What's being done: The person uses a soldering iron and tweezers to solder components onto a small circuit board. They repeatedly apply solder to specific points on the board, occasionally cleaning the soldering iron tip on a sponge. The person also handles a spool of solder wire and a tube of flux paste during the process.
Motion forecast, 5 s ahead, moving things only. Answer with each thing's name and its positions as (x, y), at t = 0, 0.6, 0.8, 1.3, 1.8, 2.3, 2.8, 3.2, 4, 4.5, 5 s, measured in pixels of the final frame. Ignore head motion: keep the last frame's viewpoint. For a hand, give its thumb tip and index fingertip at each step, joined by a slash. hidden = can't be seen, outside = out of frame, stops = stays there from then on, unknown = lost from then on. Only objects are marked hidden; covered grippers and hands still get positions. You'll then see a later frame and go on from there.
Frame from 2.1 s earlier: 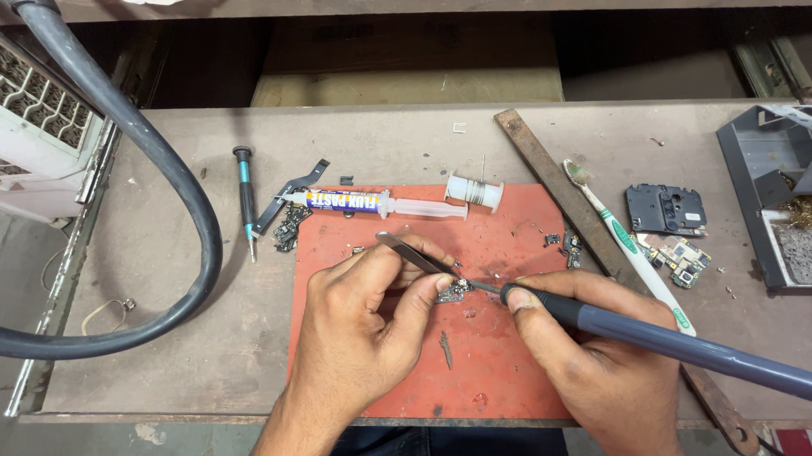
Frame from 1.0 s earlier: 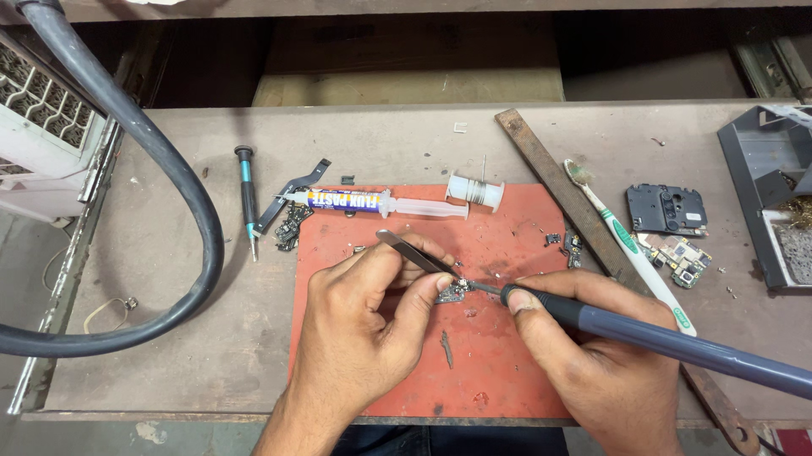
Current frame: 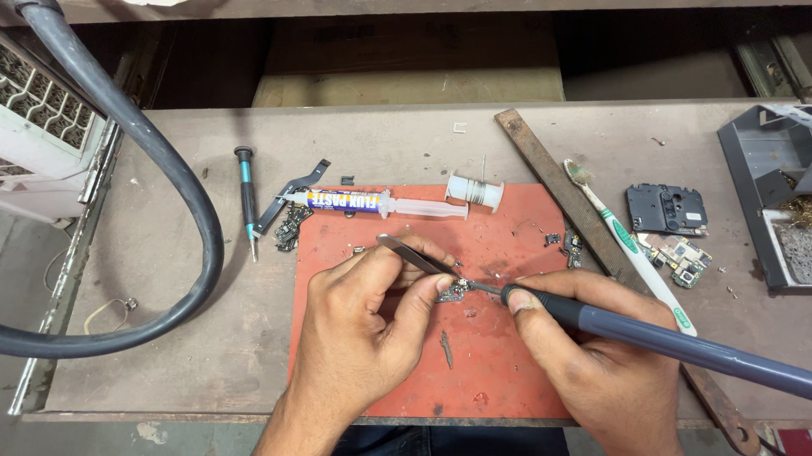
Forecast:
blue soldering iron: (641, 333) (641, 333) (641, 333) (641, 333) (644, 332) (662, 332) (717, 316) (716, 315) (801, 317) outside outside
metal tweezers: (419, 257) (419, 257) (419, 257) (418, 257) (416, 251) (459, 220) (460, 230) (402, 234) stops
white solder wire spool: (475, 191) (475, 191) (475, 191) (475, 191) (475, 191) (475, 191) (475, 191) (495, 188) (585, 183) (618, 196) (576, 199)
left hand: (437, 278)/(437, 271) (438, 276)/(435, 276) (437, 277)/(437, 274) (437, 277)/(438, 269) (438, 275)/(431, 271) (416, 251)/(451, 191) (438, 240)/(456, 216) (479, 200)/(511, 172) (585, 199)/(600, 135) (662, 213)/(700, 134) outside
right hand: (523, 303)/(522, 292) (523, 300)/(522, 293) (523, 300)/(523, 292) (523, 301)/(521, 292) (523, 299)/(521, 289) (543, 290)/(540, 275) (638, 283)/(609, 273) (630, 274)/(618, 257) (736, 267)/(723, 243) outside outside

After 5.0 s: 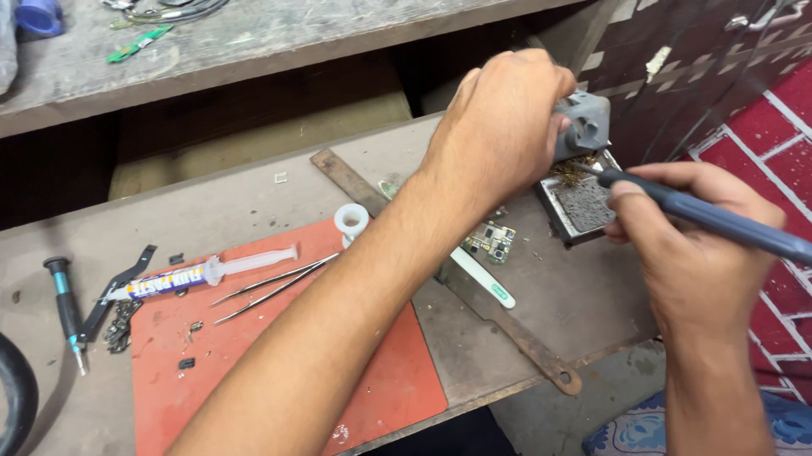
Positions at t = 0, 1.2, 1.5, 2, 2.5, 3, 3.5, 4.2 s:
blue soldering iron: (717, 219) (663, 194) (676, 192) (683, 186) (661, 195) (666, 195) (663, 204) (656, 195)
left hand: (562, 119)/(563, 94) (555, 109)/(545, 88) (554, 110)/(544, 92) (552, 110)/(541, 91) (552, 110)/(539, 90) (554, 109)/(541, 87) (555, 110)/(539, 92) (554, 109)/(543, 94)
right hand: (626, 182)/(631, 172) (576, 156)/(586, 140) (583, 159)/(593, 144) (589, 166)/(592, 154) (582, 161)/(595, 145) (585, 167)/(594, 156) (578, 164)/(587, 151) (578, 159)/(587, 140)

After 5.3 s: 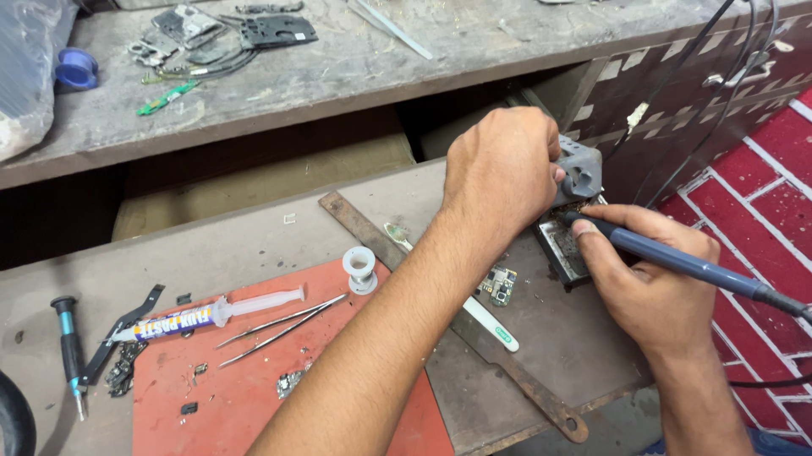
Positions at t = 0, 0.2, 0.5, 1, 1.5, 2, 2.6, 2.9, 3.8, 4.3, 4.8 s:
blue soldering iron: (662, 255) (663, 254) (663, 254) (683, 250) (691, 244) (671, 258) (679, 260) (673, 257) (697, 258) (679, 260) (687, 257)
right hand: (585, 224)/(591, 207) (588, 222)/(593, 209) (587, 223)/(594, 207) (596, 219)/(600, 203) (601, 216)/(603, 202) (594, 223)/(599, 210) (603, 222)/(606, 208) (596, 218)/(603, 204) (607, 223)/(608, 208) (596, 221)/(602, 208) (598, 217)/(602, 202)

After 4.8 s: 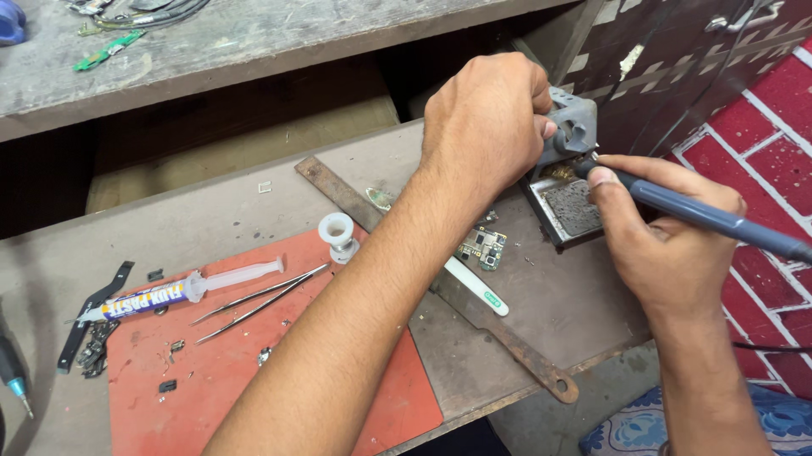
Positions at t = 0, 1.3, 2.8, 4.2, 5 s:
blue soldering iron: (691, 210) (549, 285) (553, 284) (539, 285) (505, 275)
white solder wire spool: (339, 238) (357, 238) (322, 273) (286, 212) (287, 226)
left hand: (553, 126)/(543, 112) (355, 250)/(368, 206) (297, 277)/(305, 199) (288, 218)/(281, 186) (221, 338)/(227, 317)
right hand: (597, 170)/(601, 154) (472, 258)/(469, 229) (497, 262)/(473, 243) (489, 262)/(472, 237) (469, 262)/(455, 239)

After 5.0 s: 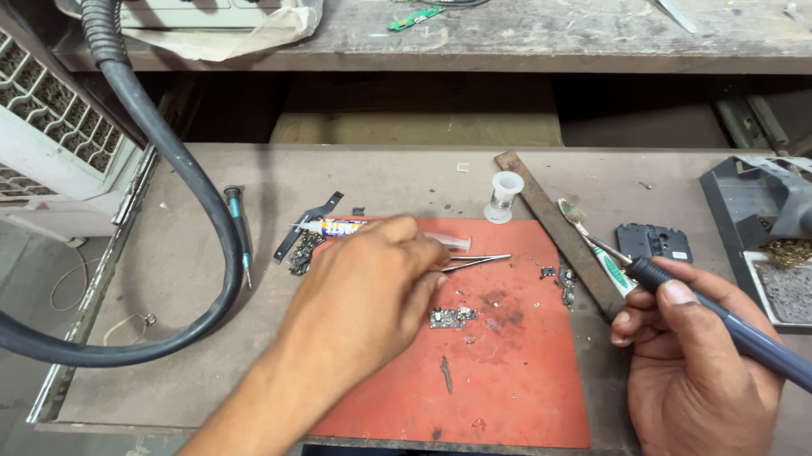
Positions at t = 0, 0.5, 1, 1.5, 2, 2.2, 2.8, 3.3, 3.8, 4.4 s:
blue soldering iron: (723, 319) (713, 322) (711, 323) (710, 321) (704, 320) (704, 319) (685, 328) (651, 358) (624, 381) (566, 399)
metal tweezers: (457, 263) (457, 263) (457, 263) (457, 263) (457, 263) (453, 266) (433, 249) (434, 261) stops
left hand: (434, 277)/(442, 262) (438, 335)/(441, 308) (453, 313)/(467, 286) (455, 337)/(440, 299) (438, 295)/(448, 274) (436, 279)/(439, 254) (436, 276)/(440, 262) (436, 287)/(439, 279) (436, 287)/(443, 276) (432, 283)/(435, 279)
right hand: (682, 293)/(664, 266) (674, 300)/(653, 274) (673, 300)/(653, 273) (673, 301)/(657, 272) (669, 298)/(653, 269) (668, 298)/(651, 274) (648, 313)/(632, 280) (588, 330)/(571, 298) (542, 359)/(539, 328) (500, 369)/(503, 337)

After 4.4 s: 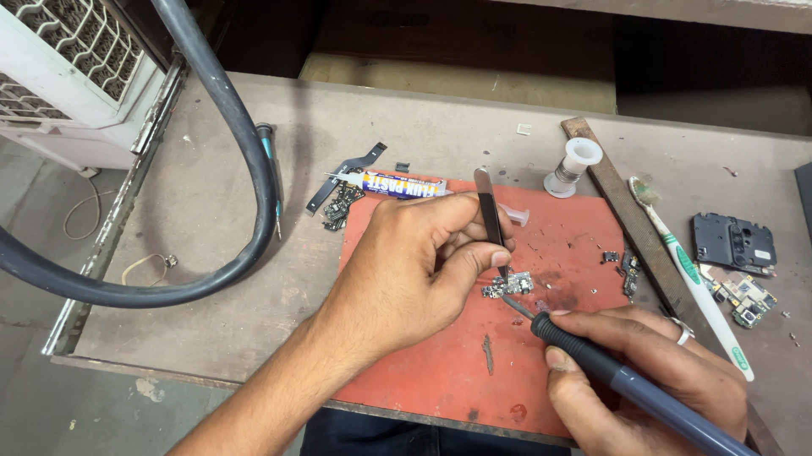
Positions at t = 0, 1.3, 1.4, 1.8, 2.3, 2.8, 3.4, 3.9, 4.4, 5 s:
blue soldering iron: (634, 388) (609, 399) (609, 397) (606, 402) (624, 389) (622, 388) (620, 389) (618, 391) (624, 392) (626, 389)
metal tweezers: (491, 220) (489, 218) (489, 217) (489, 218) (488, 218) (487, 218) (488, 218) (487, 219) (500, 217) (507, 209)
right hand: (557, 348)/(564, 315) (556, 368)/(565, 329) (556, 368)/(564, 331) (554, 372)/(560, 333) (560, 356)/(574, 319) (551, 356)/(556, 345) (557, 357)/(569, 324) (553, 353)/(566, 332) (553, 352)/(573, 327) (559, 347)/(579, 316)

